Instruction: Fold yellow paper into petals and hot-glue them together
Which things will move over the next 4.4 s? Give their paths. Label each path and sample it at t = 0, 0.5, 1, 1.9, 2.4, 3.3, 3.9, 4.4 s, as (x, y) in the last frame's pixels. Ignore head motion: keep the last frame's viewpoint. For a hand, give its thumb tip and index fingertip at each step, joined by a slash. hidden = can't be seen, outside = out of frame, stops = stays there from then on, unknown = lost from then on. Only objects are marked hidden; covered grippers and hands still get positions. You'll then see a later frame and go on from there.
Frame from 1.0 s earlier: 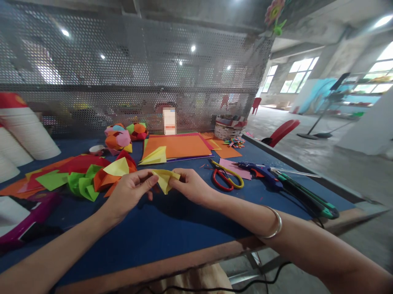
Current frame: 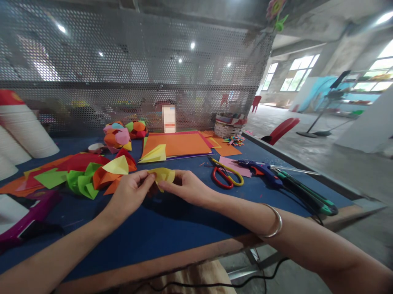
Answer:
left hand: (159, 176)/(156, 185) (160, 176)/(160, 182) (162, 187)/(159, 189) (164, 181)/(153, 192) (165, 180)/(151, 189) (161, 181)/(159, 189) (166, 177)/(156, 190) (154, 186)/(154, 192)
right hand: (158, 184)/(160, 187) (163, 188)/(164, 191) (161, 193)/(164, 196) (162, 185)/(165, 193) (163, 181)/(171, 189) (164, 187)/(174, 191) (169, 179)/(173, 185) (161, 184)/(165, 190)

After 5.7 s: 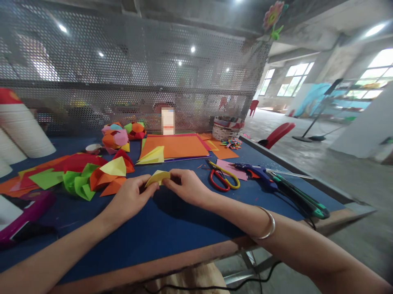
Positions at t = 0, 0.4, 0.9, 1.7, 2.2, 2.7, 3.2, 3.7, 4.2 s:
folded yellow paper petal: (158, 177) (158, 176) (160, 174) (135, 158) (127, 151) (125, 168) (118, 168) stops
yellow paper triangle: (154, 154) (154, 154) (154, 154) (154, 154) (154, 154) (154, 154) (154, 154) (159, 133) (166, 183)
left hand: (161, 184)/(153, 193) (159, 183)/(148, 193) (157, 182)/(151, 190) (127, 165)/(124, 173) (117, 159)/(116, 168) (125, 162)/(124, 164) (150, 185)/(151, 192) (147, 182)/(149, 186) (149, 191)/(163, 185)
right hand: (164, 181)/(170, 188) (167, 179)/(170, 186) (168, 179)/(170, 185) (172, 177)/(166, 172) (168, 177)/(164, 179) (168, 177)/(164, 179) (165, 150)/(159, 149) (168, 132)/(165, 134) (170, 172)/(167, 172)

